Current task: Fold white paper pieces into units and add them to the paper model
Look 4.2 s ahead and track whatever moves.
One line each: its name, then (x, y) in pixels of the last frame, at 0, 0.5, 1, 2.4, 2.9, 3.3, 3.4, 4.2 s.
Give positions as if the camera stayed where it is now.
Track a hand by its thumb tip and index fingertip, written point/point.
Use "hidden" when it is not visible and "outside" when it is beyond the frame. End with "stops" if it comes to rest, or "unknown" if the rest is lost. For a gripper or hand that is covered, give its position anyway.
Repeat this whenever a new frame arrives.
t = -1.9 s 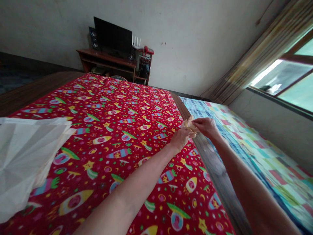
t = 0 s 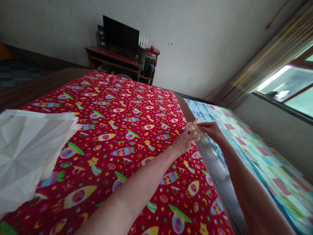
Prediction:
left hand: (192, 141)/(200, 137) (191, 140)/(199, 139) (191, 142)/(198, 139) (191, 139)/(198, 137) (191, 140)/(198, 140) (191, 140)/(199, 139) (190, 140)/(199, 139) (189, 137)/(193, 123)

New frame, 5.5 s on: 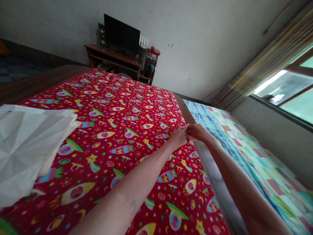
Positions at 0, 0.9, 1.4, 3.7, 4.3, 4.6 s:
left hand: (185, 135)/(188, 126) (154, 150)/(166, 147) (77, 205)/(100, 197) (16, 184)/(35, 163) outside/(25, 178) outside
right hand: (187, 132)/(187, 133) (195, 127)/(192, 128) unknown

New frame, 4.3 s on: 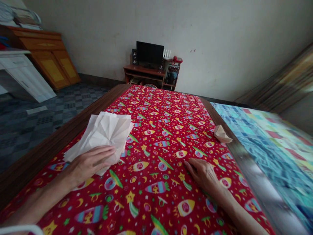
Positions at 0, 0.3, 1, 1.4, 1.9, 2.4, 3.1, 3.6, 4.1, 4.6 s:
creased white paper sheet: (110, 139) (110, 140) (159, 148) (171, 157) (173, 161) (171, 159) (172, 156) stops
left hand: (110, 163)/(115, 153) (106, 151)/(100, 157) (165, 169)/(160, 173) (169, 189)/(173, 167) (154, 170)/(160, 168) (156, 159)/(153, 165) (157, 153)/(153, 157) (157, 155)/(151, 159) (174, 176)/(180, 162) (173, 176)/(179, 162)
right hand: (186, 163)/(192, 171) (186, 163)/(192, 172) (186, 167)/(185, 153) (186, 170)/(178, 169) (189, 174)/(181, 171) (183, 162)/(189, 172) (182, 156)/(186, 164) (182, 158)/(186, 166) (181, 157)/(186, 165) (185, 155)/(186, 160)

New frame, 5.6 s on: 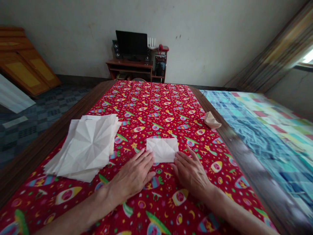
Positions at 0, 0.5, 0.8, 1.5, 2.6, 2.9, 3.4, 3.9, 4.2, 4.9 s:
left hand: (155, 172)/(156, 160) (156, 161)/(156, 143) (155, 163)/(154, 145) (154, 162)/(155, 152) (149, 160)/(155, 158) (146, 157)/(154, 157) (149, 154)/(150, 154) (150, 148)/(147, 152) (151, 147)/(146, 151) (152, 145)/(146, 150)
right hand: (174, 163)/(171, 162) (174, 157)/(174, 143) (163, 164)/(158, 160) (163, 160)/(161, 160) (172, 161)/(166, 158) (173, 160)/(167, 159) (172, 155)/(169, 157) (170, 147)/(171, 153) stops

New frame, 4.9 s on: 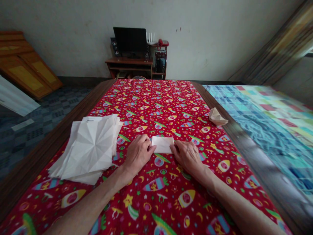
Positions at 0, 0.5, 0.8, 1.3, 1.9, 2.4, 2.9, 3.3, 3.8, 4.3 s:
left hand: (155, 145)/(150, 150) (161, 152)/(171, 144) (167, 160)/(172, 148) (165, 160)/(171, 150) (156, 162)/(161, 152) (160, 153)/(162, 143) (157, 151)/(157, 138) (155, 148)/(156, 130) (161, 163)/(164, 160) (160, 156)/(158, 160)
right hand: (173, 145)/(177, 151) (173, 145)/(176, 151) (173, 146)/(176, 151) (170, 163)/(163, 150) (173, 165)/(168, 153) (171, 148)/(169, 140) (172, 147)/(176, 148) (180, 145)/(180, 147) (172, 159)/(173, 163) (176, 161)/(175, 162)

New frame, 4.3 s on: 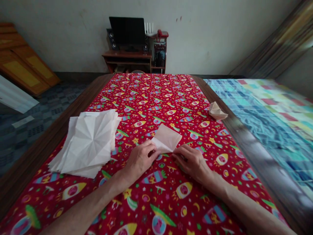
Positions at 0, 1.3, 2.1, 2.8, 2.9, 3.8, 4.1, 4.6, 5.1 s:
creased white paper sheet: (165, 139) (166, 139) (166, 139) (166, 139) (165, 139) (164, 140) (164, 140) (168, 152) (166, 145)
left hand: (158, 151)/(157, 154) (157, 148)/(153, 152) (157, 149)/(153, 152) (161, 155)/(168, 150) (160, 157)/(170, 149) (147, 161)/(157, 152) (151, 156)/(155, 152) (154, 150)/(157, 149) (153, 152)/(160, 145)
right hand: (175, 155)/(173, 156) (174, 160)/(168, 151) (175, 159)/(169, 151) (174, 159)/(169, 154) (174, 159)/(169, 154) (174, 158)/(171, 154) (179, 136)/(178, 129) (181, 160)/(177, 157) (171, 153)/(166, 151)

